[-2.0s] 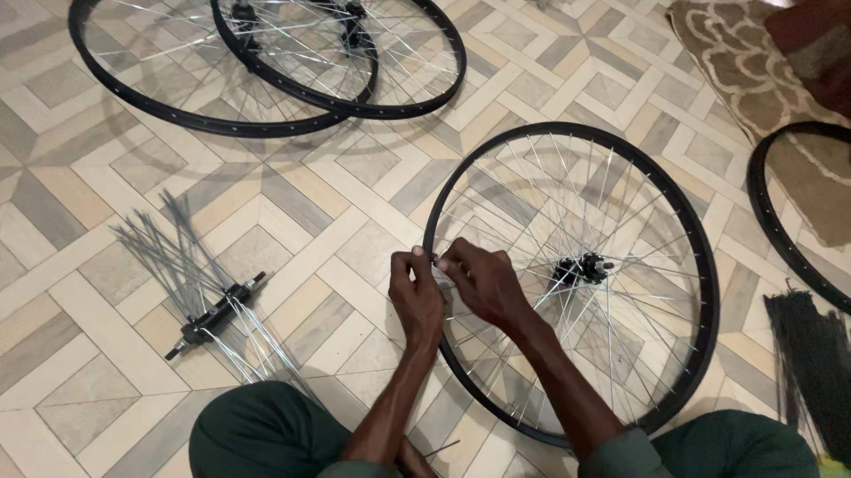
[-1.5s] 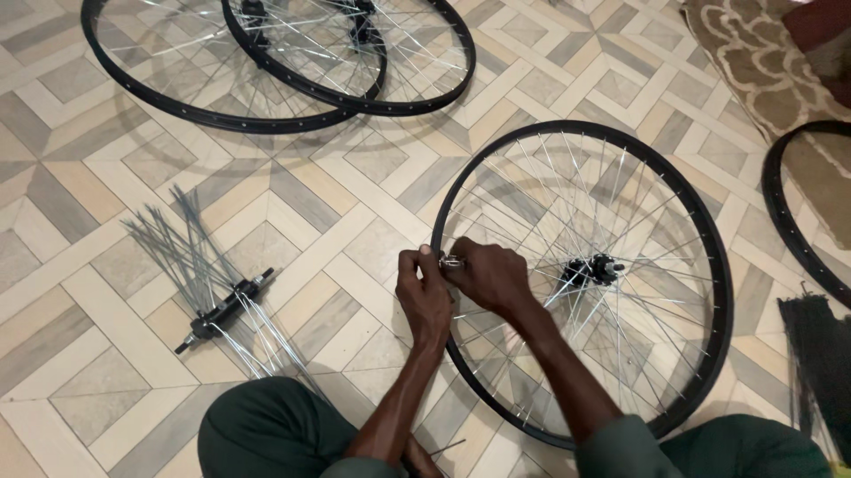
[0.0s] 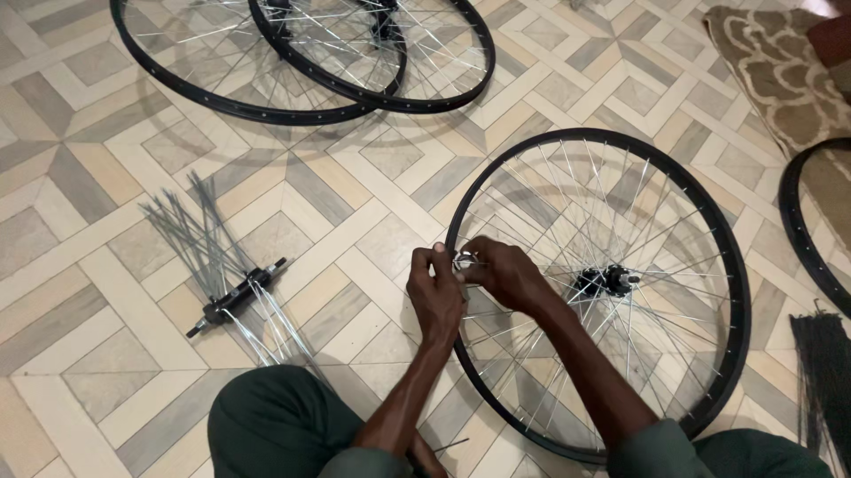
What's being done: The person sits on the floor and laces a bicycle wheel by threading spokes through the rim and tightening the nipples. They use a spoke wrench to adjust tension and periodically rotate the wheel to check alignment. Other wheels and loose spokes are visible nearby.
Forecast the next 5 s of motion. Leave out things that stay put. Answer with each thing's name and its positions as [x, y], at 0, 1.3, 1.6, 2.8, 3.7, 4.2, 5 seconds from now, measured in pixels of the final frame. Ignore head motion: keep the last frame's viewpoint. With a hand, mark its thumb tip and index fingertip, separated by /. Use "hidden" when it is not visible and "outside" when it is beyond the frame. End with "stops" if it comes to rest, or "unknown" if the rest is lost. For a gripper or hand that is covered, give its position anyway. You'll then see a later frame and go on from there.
left hand: [439, 248]/[446, 270] [447, 253]/[451, 252] stops
right hand: [458, 277]/[467, 257] [472, 268]/[474, 245] [460, 264]/[466, 245] [453, 262]/[465, 254] [461, 251]/[456, 242] [450, 254]/[463, 246] [456, 251]/[466, 247]

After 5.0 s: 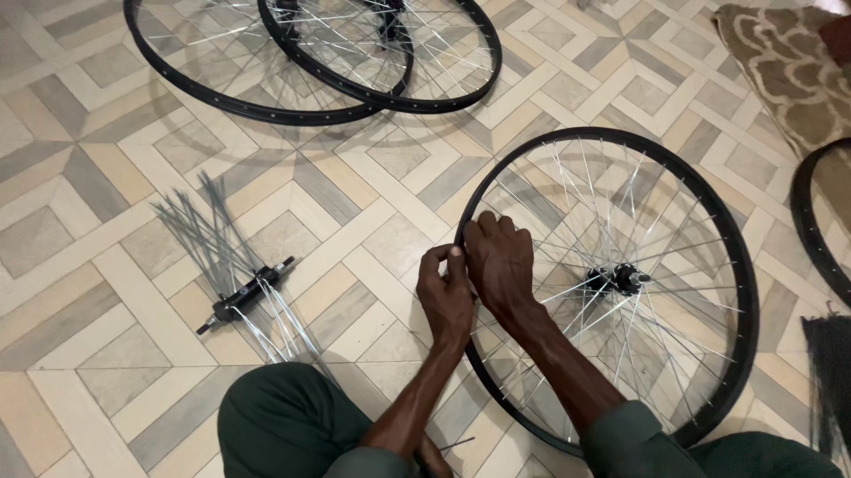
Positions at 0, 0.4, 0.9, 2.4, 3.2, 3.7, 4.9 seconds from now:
round silver spoke wrench: hidden [472, 253] [471, 248] [472, 280] [474, 273] [469, 273] [470, 290]
left hand: [454, 249]/[460, 253] [455, 247]/[460, 251] [453, 249]/[456, 252] [455, 253]/[458, 257] [452, 250]/[457, 254] [454, 249]/[458, 252] [459, 242]/[459, 236]
right hand: [463, 248]/[473, 244] [464, 254]/[462, 249] [461, 261]/[476, 237] [466, 274]/[482, 273] [466, 280]/[483, 269] [471, 285]/[476, 277] [462, 294]/[470, 285]

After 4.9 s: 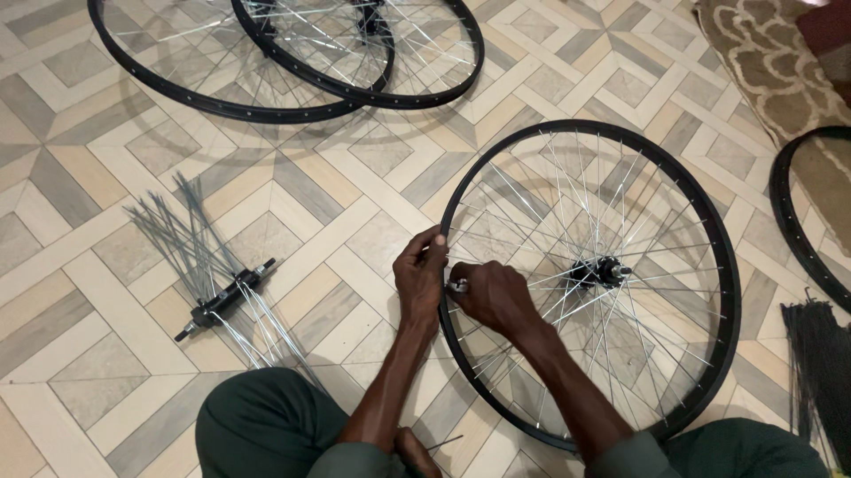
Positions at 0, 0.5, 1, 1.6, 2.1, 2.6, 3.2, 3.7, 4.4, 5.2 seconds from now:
round silver spoke wrench: [457, 285] [458, 282] [458, 287] [458, 284] [460, 219] [463, 221] [465, 219] [461, 221] stops
left hand: [445, 237]/[446, 231] [445, 239]/[446, 232] [448, 238]/[447, 230] [448, 236]/[448, 227] [444, 244]/[446, 228] [435, 244]/[444, 245] [436, 245]/[449, 247] [428, 246]/[448, 249] [430, 249]/[445, 249] [435, 250]/[446, 252]
right hand: [449, 290]/[457, 280] [450, 292]/[458, 277] [453, 292]/[454, 279] [453, 284]/[458, 278] [460, 225]/[474, 221] [454, 236]/[466, 221] [455, 236]/[465, 210] [449, 231]/[468, 216] [456, 217]/[453, 225] [462, 218]/[472, 230]

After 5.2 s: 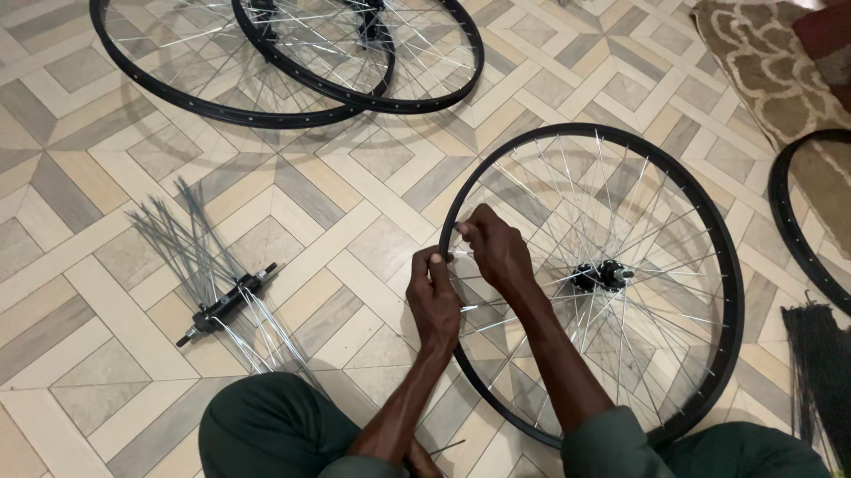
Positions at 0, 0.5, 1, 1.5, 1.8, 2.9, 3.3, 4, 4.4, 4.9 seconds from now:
round silver spoke wrench: [461, 230] [482, 228] [465, 248] [461, 256] [461, 247] [455, 248] [460, 245] [461, 274] [459, 271] [481, 234]
right hand: [463, 223]/[473, 235] [473, 237]/[489, 210] [459, 258]/[473, 252] [458, 263]/[472, 249] [455, 259]/[472, 246] [459, 245]/[466, 249] [456, 262]/[466, 250] [466, 288]/[458, 251] [457, 289]/[459, 261] [477, 243]/[485, 211]

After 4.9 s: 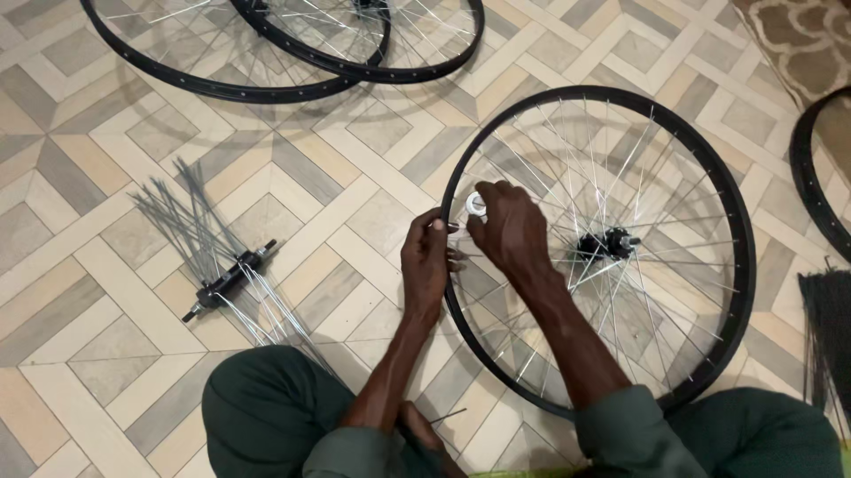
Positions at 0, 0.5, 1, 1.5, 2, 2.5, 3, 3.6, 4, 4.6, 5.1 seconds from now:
black-rimmed bicycle wheel: [600, 250] [597, 260] [596, 258] [599, 251] [600, 234] [593, 233] [596, 233] [590, 237] [584, 246] [574, 242] [571, 243]
round silver spoke wrench: [476, 204] [638, 308] [629, 304] [623, 302] [605, 303] [589, 306] [522, 275] [501, 229] [469, 242] [441, 243] [439, 239]
left hand: [438, 226]/[444, 215] [529, 322]/[504, 253] [536, 362]/[517, 295] [524, 326]/[515, 294] [484, 300]/[472, 257] [462, 317]/[428, 278] [445, 269]/[434, 245] [415, 242]/[418, 230] [421, 242]/[423, 227] [414, 251]/[424, 246] [411, 251]/[425, 251]
right hand: [473, 214]/[479, 180] [621, 311]/[640, 294] [613, 310]/[629, 295] [606, 311]/[622, 292] [593, 312]/[611, 286] [575, 319]/[594, 291] [515, 293]/[524, 260] [494, 249]/[504, 217] [467, 251]/[468, 225] [434, 261]/[446, 243] [430, 253]/[442, 243]

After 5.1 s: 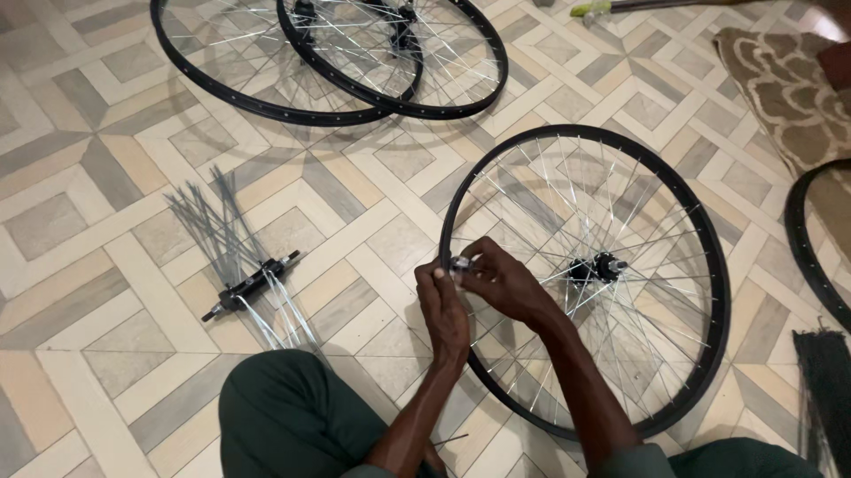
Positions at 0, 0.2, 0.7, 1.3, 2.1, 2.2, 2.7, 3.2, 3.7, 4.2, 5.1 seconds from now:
black-rimmed bicycle wheel: [586, 278] [588, 279] [591, 280] [592, 280] [596, 283] [595, 284] [597, 282] [597, 283] [599, 284] stops
round silver spoke wrench: [463, 264] [465, 270] [462, 266] [468, 269] [470, 270] [468, 268] [472, 270] [468, 269] [480, 274] [479, 263] [473, 268]
right hand: [454, 276]/[465, 268] [456, 275]/[475, 261] [463, 276]/[465, 264] [466, 275]/[478, 260] [465, 273]/[478, 261] [467, 267]/[476, 265] [472, 281]/[481, 275] [468, 265]/[478, 275] [477, 288]/[485, 269] [477, 272]/[470, 254] [464, 284]/[472, 267]

